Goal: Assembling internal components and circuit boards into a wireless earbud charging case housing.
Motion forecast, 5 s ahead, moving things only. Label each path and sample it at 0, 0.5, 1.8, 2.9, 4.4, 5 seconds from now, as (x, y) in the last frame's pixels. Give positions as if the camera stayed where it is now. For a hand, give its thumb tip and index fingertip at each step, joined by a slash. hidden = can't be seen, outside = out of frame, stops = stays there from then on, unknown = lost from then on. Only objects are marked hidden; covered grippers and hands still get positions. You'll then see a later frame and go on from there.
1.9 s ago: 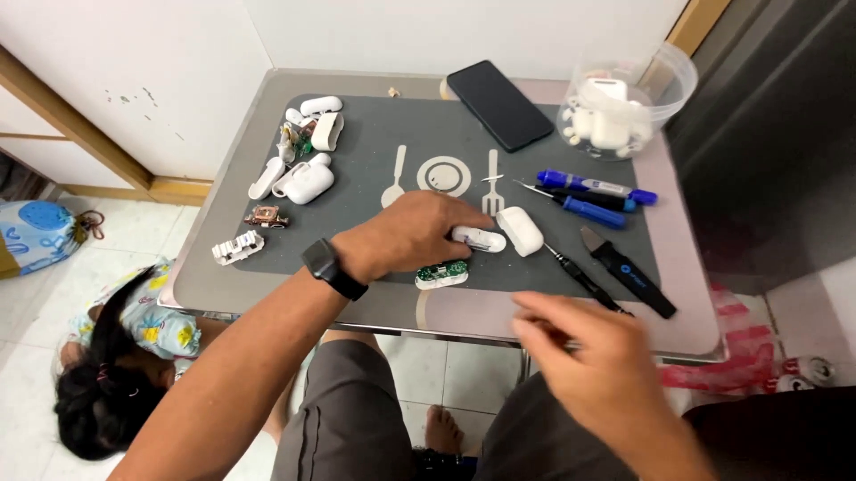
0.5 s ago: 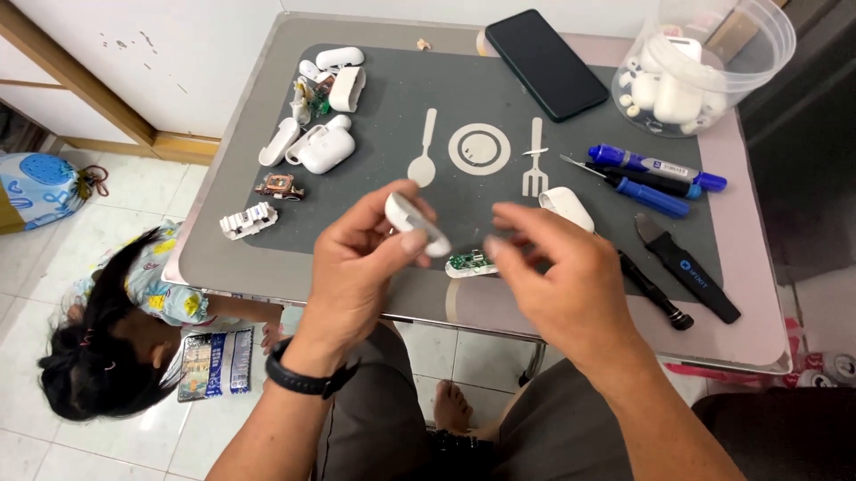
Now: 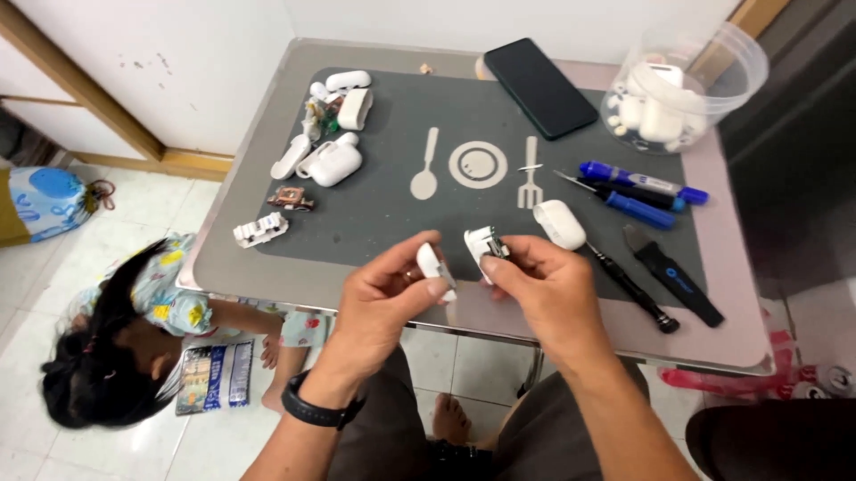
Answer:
white earbud case lid: (435, 271) (463, 251) (474, 257) (475, 257) (479, 253) (480, 252)
white insert with green circuit board: (486, 250) (491, 254) (497, 258) (502, 256) stops
left hand: (445, 289)/(434, 239) (474, 274)/(461, 227) (500, 277)/(481, 238) (498, 270)/(480, 249) (485, 264)/(480, 228) (487, 263)/(477, 218)
right hand: (486, 264)/(491, 242) (504, 277)/(502, 238) (491, 285)/(504, 254) (497, 281)/(510, 254) (499, 278)/(514, 240) (500, 270)/(515, 240)

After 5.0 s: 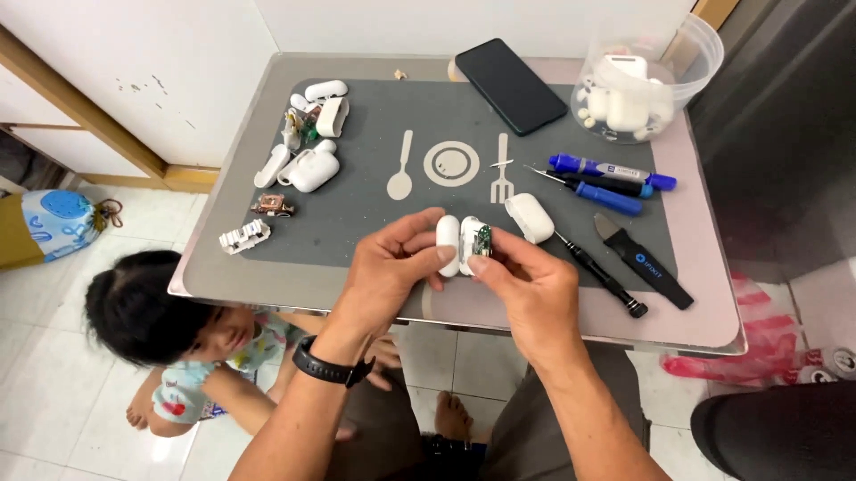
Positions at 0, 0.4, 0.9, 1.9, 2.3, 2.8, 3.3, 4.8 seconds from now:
white earbud case lid: (448, 243) (447, 241) (449, 242) (454, 241) (446, 242) (438, 242) (418, 225) (419, 226)
white insert with green circuit board: (475, 243) (475, 242) (475, 242) (475, 241) (465, 242) (458, 243) (441, 228) (440, 227)
white earbud case shell: (530, 216) (530, 216) (530, 216) (530, 216) (530, 216) (530, 216) (525, 211) (485, 235)
left hand: (454, 254)/(445, 211) (458, 253)/(442, 212) (456, 255)/(440, 216) (457, 256)/(444, 215) (446, 250)/(439, 217) (450, 260)/(438, 212) (434, 246)/(420, 202) (436, 251)/(414, 197)
right hand: (467, 259)/(482, 230) (467, 257)/(480, 229) (466, 258)/(479, 232) (479, 246)/(480, 221) (467, 245)/(480, 223) (466, 250)/(472, 226) (526, 234)/(529, 195) (488, 256)/(500, 221)

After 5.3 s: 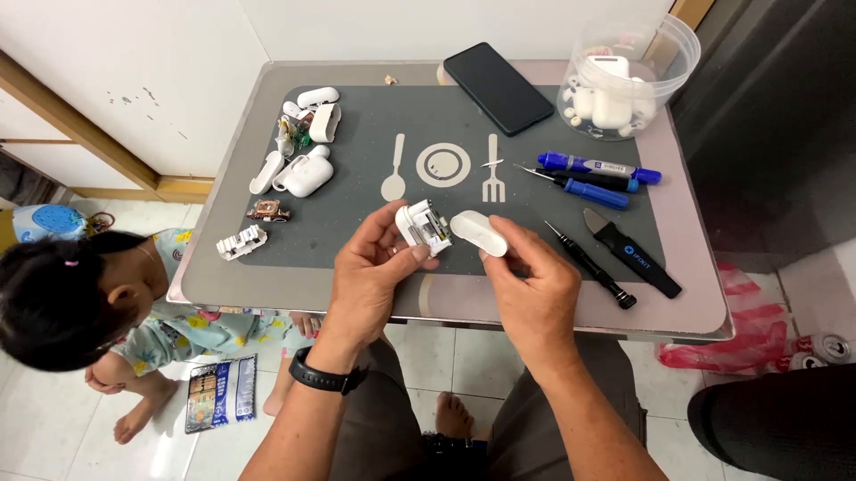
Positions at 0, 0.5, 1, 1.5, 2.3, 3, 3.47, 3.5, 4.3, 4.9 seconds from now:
white earbud case lid: (407, 227) (406, 226) (408, 227) (414, 230) (464, 223) (487, 225) (467, 234) (466, 235) (459, 239) (449, 241)
white insert with green circuit board: (428, 227) (427, 228) (431, 229) (437, 233) (469, 245) hidden hidden hidden hidden hidden
white earbud case shell: (479, 232) (477, 236) (481, 229) (481, 239) (474, 256) (491, 245) (471, 252) (471, 252) (463, 258) (477, 243)
left hand: (429, 252)/(409, 202) (426, 251)/(409, 202) (429, 253)/(412, 204) (431, 254)/(412, 205) (452, 246)/(469, 202) (477, 279)/(500, 205) (464, 276)/(474, 215) (463, 276)/(475, 217) (463, 285)/(454, 231) (444, 248)/(445, 208)
right hand: (487, 253)/(495, 221) (487, 255)/(493, 221) (484, 255)/(497, 218) (488, 262)/(497, 221) (473, 270)/(473, 240) (491, 255)/(485, 247) (469, 279)/(476, 220) (471, 282)/(480, 214) (470, 278)/(463, 231) (481, 252)/(470, 236)

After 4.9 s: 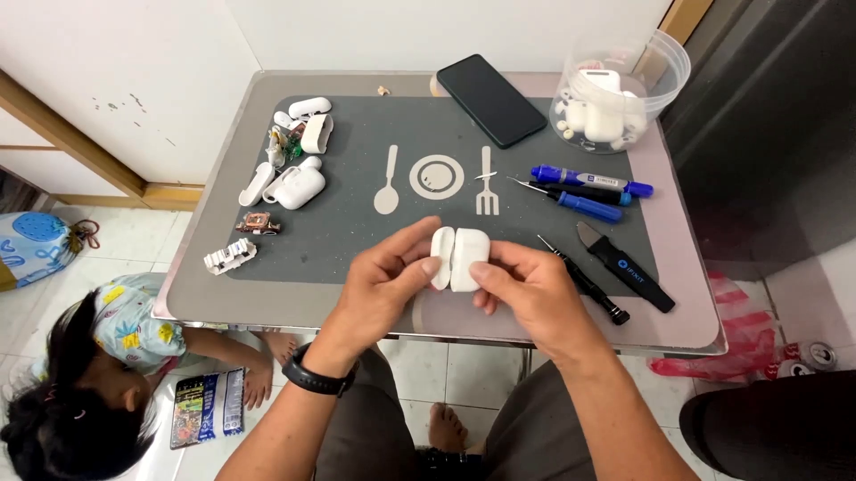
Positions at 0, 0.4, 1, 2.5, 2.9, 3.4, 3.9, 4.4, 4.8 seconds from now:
white earbud case lid: (441, 257) (444, 265) (447, 267) (448, 273) (441, 276) (543, 182) (592, 94) (634, 80) (634, 80)
white earbud case shell: (469, 259) (478, 269) (475, 274) (474, 274) (473, 279) (580, 174) (617, 110) (626, 88) (626, 88)
white earbud case shell: (300, 187) (300, 187) (300, 187) (300, 187) (300, 187) (300, 187) (300, 187) (319, 187) (419, 264)
left hand: (436, 264)/(437, 223) (430, 271)/(442, 230) (442, 278)/(445, 231) (451, 293)/(449, 244) (443, 292)/(444, 241) (448, 270)/(449, 234) (433, 274)/(440, 260) (307, 199)/(307, 196) (400, 286)/(415, 271)
right hand: (474, 268)/(463, 252) (484, 275)/(462, 258) (473, 288)/(468, 263) (481, 285)/(482, 242) (479, 287)/(484, 244) (559, 185)/(583, 135) (582, 126)/(587, 82) (454, 282)/(446, 256) (442, 287)/(439, 236)

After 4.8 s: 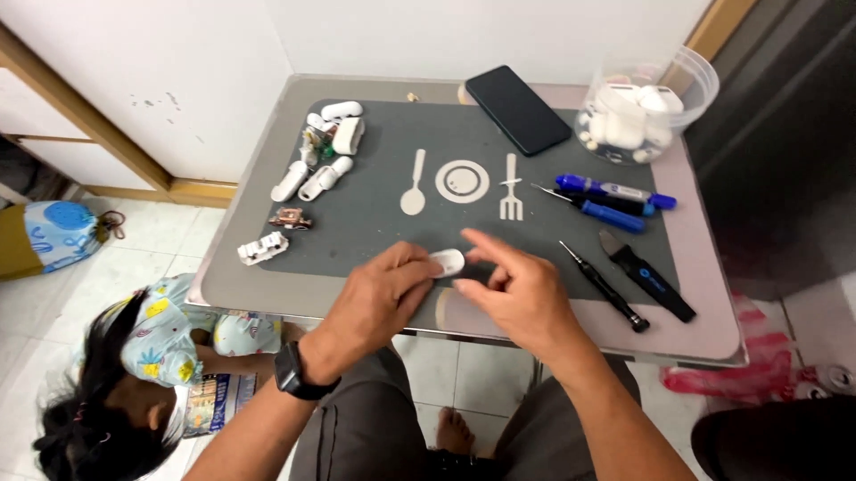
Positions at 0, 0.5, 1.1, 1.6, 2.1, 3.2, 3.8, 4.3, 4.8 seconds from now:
white earbud case shell: (445, 263) (457, 281) (454, 276) (461, 270) (524, 264) stops
white plastic inner frame: (262, 247) (262, 247) (262, 247) (262, 247) (262, 247) (451, 263) (454, 255) stops
red circuit board with battery: (290, 218) (290, 218) (290, 218) (290, 218) (290, 218) (290, 218) (316, 232) (409, 275) (414, 274)
left hand: (425, 283)/(441, 270) (438, 293)/(451, 267) (435, 290)/(450, 270) (441, 287)/(451, 273) (318, 250)/(310, 224) (452, 280)/(439, 252) (311, 246)/(311, 221) (391, 274)/(395, 255) (413, 305)/(409, 254)
right hand: (466, 286)/(465, 237) (467, 290)/(460, 269) (466, 292)/(458, 272) (473, 288)/(466, 267) (525, 282)/(543, 247) (552, 287)/(524, 302) (561, 270)/(549, 259) (425, 294)/(429, 247) (436, 288)/(427, 273)

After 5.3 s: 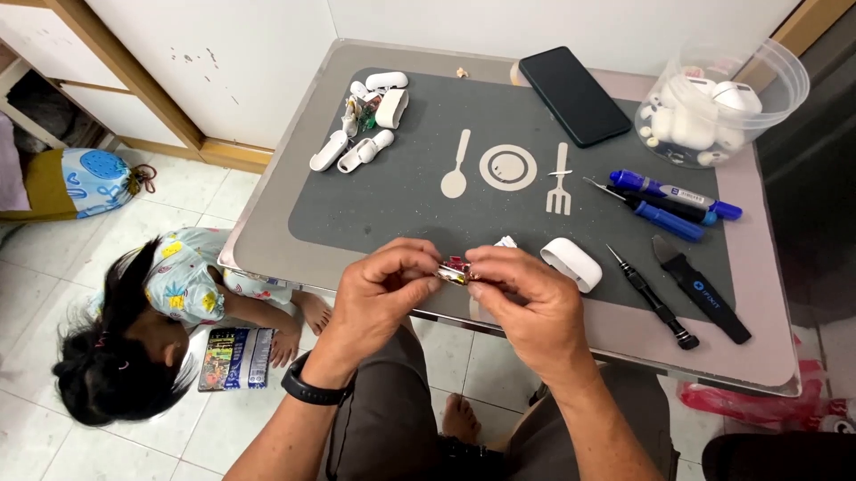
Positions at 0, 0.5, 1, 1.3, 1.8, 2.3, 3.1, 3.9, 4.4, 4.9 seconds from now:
left hand: (440, 284)/(441, 267) (443, 294)/(443, 261) (445, 297)/(443, 250) (439, 297)/(440, 251) (440, 293)/(440, 248) (440, 290)/(439, 245) (440, 279)/(444, 249) (432, 271)/(441, 244) (458, 245)/(472, 234) (318, 166)/(318, 131)
right hand: (474, 283)/(470, 265) (470, 283)/(466, 265) (467, 280)/(465, 264) (465, 280)/(465, 261) (466, 280)/(464, 259) (459, 286)/(454, 260) (458, 286)/(459, 259) (463, 285)/(467, 257) (620, 253)/(618, 233) (639, 248)/(593, 259)

